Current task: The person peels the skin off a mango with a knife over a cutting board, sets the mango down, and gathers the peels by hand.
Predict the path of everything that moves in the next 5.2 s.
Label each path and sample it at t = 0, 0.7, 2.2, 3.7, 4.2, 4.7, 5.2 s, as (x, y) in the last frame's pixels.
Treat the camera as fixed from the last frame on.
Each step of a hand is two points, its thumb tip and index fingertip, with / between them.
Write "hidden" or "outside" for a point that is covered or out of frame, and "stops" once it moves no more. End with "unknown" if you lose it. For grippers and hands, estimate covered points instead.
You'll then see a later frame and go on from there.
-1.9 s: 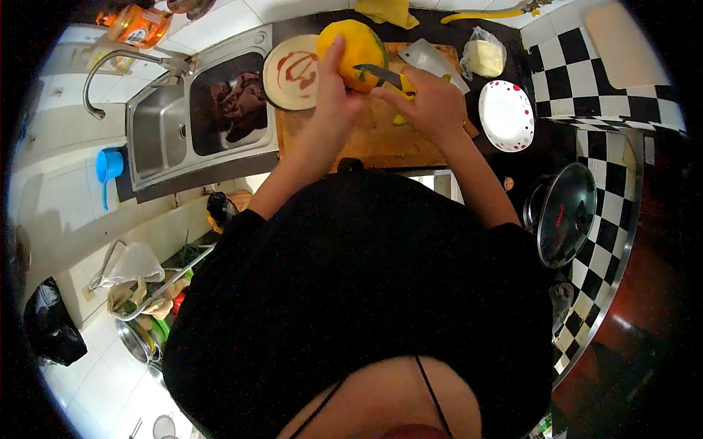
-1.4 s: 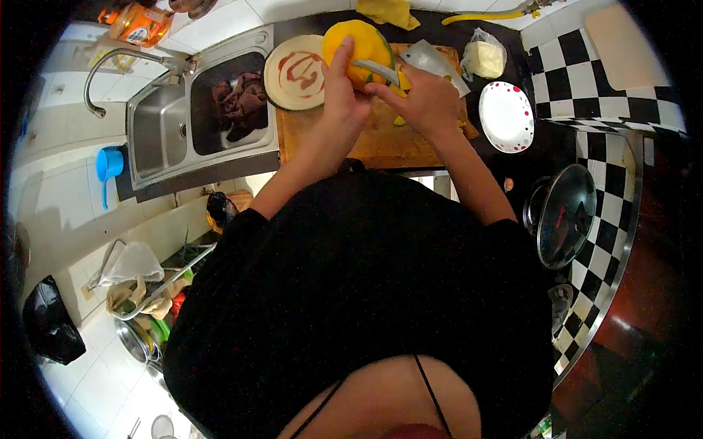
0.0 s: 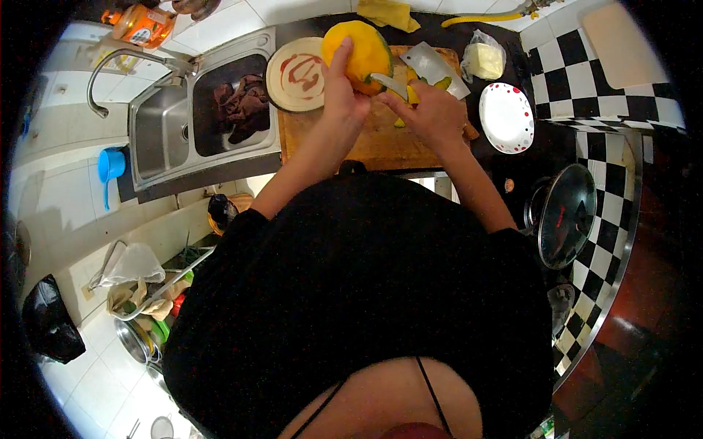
partly peeled green and yellow mango: (357, 55) (363, 54) (380, 80) (377, 108) stops
small knife with yellow handle: (402, 90) (399, 88) (430, 97) (411, 81) stops
left hand: (343, 44)/(353, 42) (352, 46)/(361, 43) (357, 67)/(373, 63) (358, 91)/(377, 87) (363, 90)/(380, 88) (367, 89)/(383, 88) (368, 85)/(381, 85)
right hand: (381, 101)/(414, 101) (377, 93)/(414, 101) (406, 102)/(405, 90) (393, 98)/(414, 90) (396, 96)/(424, 106) (396, 103)/(420, 105) (391, 104)/(423, 106)

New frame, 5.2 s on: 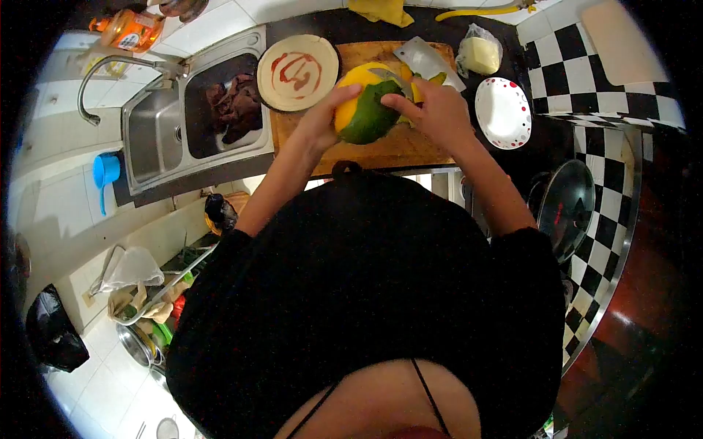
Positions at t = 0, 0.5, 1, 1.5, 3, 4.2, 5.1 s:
partly peeled green and yellow mango: (368, 103) (367, 103) (371, 99) (367, 90) (365, 75) (368, 84) (371, 82)
small knife with yellow handle: (404, 85) (403, 91) (406, 90) (396, 94) (435, 74) (400, 81) (409, 66)
left hand: (358, 86)/(372, 84) (354, 85)/(370, 85) (362, 78)/(377, 80) (353, 71)/(369, 71) (338, 59)/(362, 55) (356, 73)/(361, 61) (362, 69)/(368, 59)
right hand: (382, 105)/(416, 104) (384, 101)/(415, 108) (383, 107)/(414, 97) (372, 113)/(410, 104) (424, 87)/(437, 74) (380, 93)/(412, 95) (386, 82)/(420, 75)

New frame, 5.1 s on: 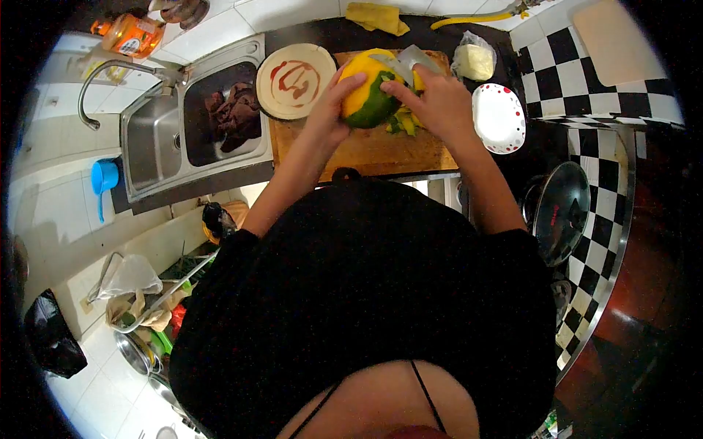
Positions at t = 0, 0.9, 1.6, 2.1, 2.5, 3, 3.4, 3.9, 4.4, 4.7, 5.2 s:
partly peeled green and yellow mango: (370, 90) (369, 100) (364, 102) (366, 98) (366, 100) (366, 89) (368, 99) (377, 107) (378, 106) (375, 96) (359, 80)
small knife with yellow handle: (408, 75) (402, 84) (392, 104) (392, 104) (388, 109) (389, 105) (400, 104) (398, 116) (392, 134) (393, 138) (419, 132)
left hand: (362, 77)/(367, 67) (347, 75)/(372, 74) (347, 79)/(366, 79) (348, 74)/(371, 75) (349, 78)/(371, 78) (346, 69)/(368, 68) (356, 78)/(374, 79) (366, 82)/(383, 84) (364, 81)/(383, 82) (357, 71)/(375, 71) (335, 63)/(351, 60)
right hand: (386, 90)/(418, 83) (390, 95)/(417, 97) (374, 123)/(411, 114) (370, 122)/(406, 108) (372, 124)/(406, 112) (372, 117)/(407, 110) (385, 116)/(420, 105) (385, 126)/(417, 109) (387, 136)/(421, 123) (388, 144)/(418, 127) (406, 138)/(430, 125)

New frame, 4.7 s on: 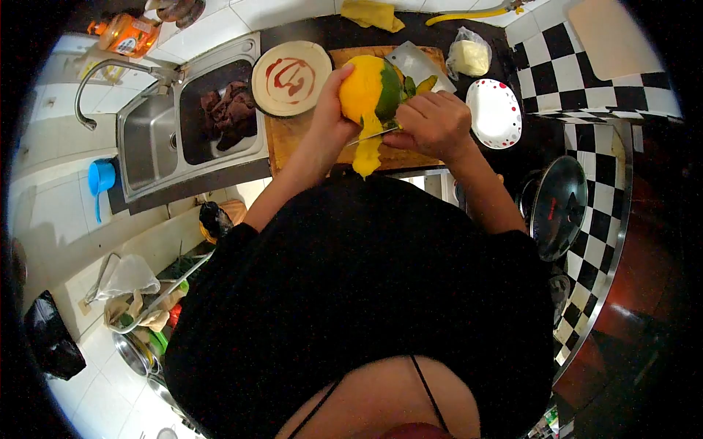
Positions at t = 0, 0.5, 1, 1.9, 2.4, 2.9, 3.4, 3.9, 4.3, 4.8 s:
partly peeled green and yellow mango: (370, 90) (354, 75) (338, 76) (341, 75) (345, 76) (346, 76) (340, 76) (340, 79) (339, 81) (330, 89)
small knife with yellow handle: (388, 131) (414, 124) (423, 85) (379, 103) (405, 86) (409, 85) (389, 91) (373, 97) (378, 98) (421, 76)
left hand: (351, 65)/(370, 65) (330, 58)/(346, 55) (312, 60)/(333, 56) (314, 61)/(331, 56) (317, 62)/(335, 57) (317, 63)/(333, 56) (311, 63)/(331, 55) (314, 65)/(334, 58) (312, 69)/(332, 60) (298, 69)/(335, 57)
right hand: (383, 136)/(413, 119) (401, 129)/(425, 117) (415, 95)/(427, 91) (366, 110)/(372, 92) (373, 99)/(382, 95) (379, 96)/(388, 92) (371, 103)/(378, 92) (366, 107)/(377, 100) (367, 107)/(376, 102) (403, 87)/(417, 82)

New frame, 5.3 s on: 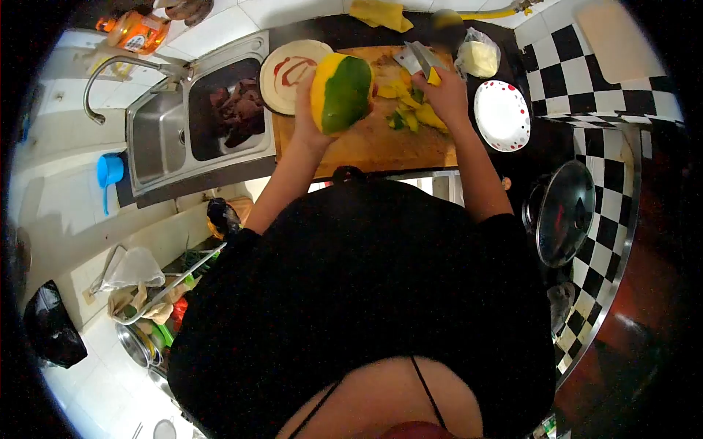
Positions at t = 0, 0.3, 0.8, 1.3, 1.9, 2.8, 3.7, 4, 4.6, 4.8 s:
partly peeled green and yellow mango: (341, 93) (342, 94) (355, 100) (358, 104) stops
small knife with yellow handle: (428, 68) (432, 67) (403, 72) (396, 82) (394, 86) (398, 81) (396, 88) (394, 86) (398, 98) (398, 95)
left hand: (316, 76)/(347, 62) (316, 73)/(349, 65) (334, 76)/(367, 74) (333, 78)/(366, 79) (331, 81)/(364, 82) (339, 79)/(368, 80) (339, 79)/(367, 84) (343, 78)/(370, 86) stops
right hand: (413, 81)/(424, 73) (421, 82)/(429, 72) (392, 81)/(395, 77) (385, 89)/(396, 94) (380, 95)/(394, 100) (384, 90)/(400, 94) (384, 93)/(406, 109) (386, 93)/(395, 105) (381, 106)/(405, 119) (379, 104)/(404, 118)

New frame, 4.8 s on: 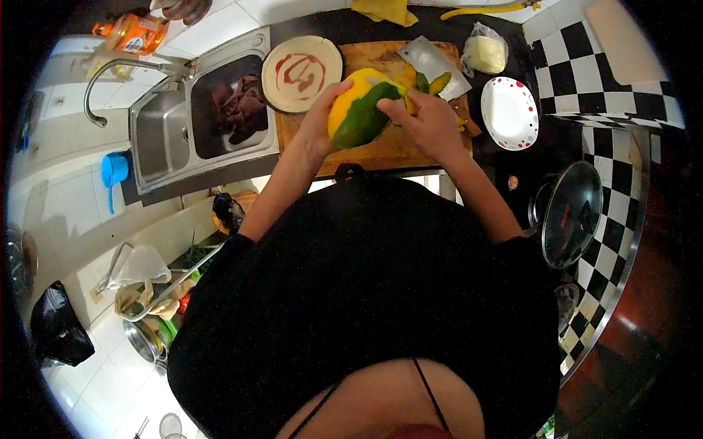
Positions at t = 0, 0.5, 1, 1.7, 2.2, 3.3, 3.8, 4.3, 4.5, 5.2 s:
partly peeled green and yellow mango: (362, 108) (363, 106) (365, 101) (368, 90) (369, 86) (368, 76) (371, 84) (358, 86) (357, 89) (357, 94)
small knife with yellow handle: (401, 95) (399, 100) (394, 108) (399, 91) (393, 98) (388, 98) (411, 88) (402, 82) (398, 87) (393, 97)
left hand: (346, 81)/(372, 85) (348, 81)/(371, 82) (351, 77)/(368, 78) (354, 66)/(374, 64) (355, 62)/(374, 63) (347, 55)/(369, 54) (341, 58)/(377, 58) (323, 63)/(352, 56) (329, 65)/(355, 58) (329, 71)/(354, 66)
right hand: (380, 106)/(407, 119) (375, 113)/(407, 119) (371, 119)/(407, 122) (371, 116)/(413, 102) (372, 114)/(408, 106) (368, 111)/(403, 105) (393, 99)/(424, 101) (386, 98)/(406, 93) (375, 123)/(400, 82) (371, 115)/(405, 116)

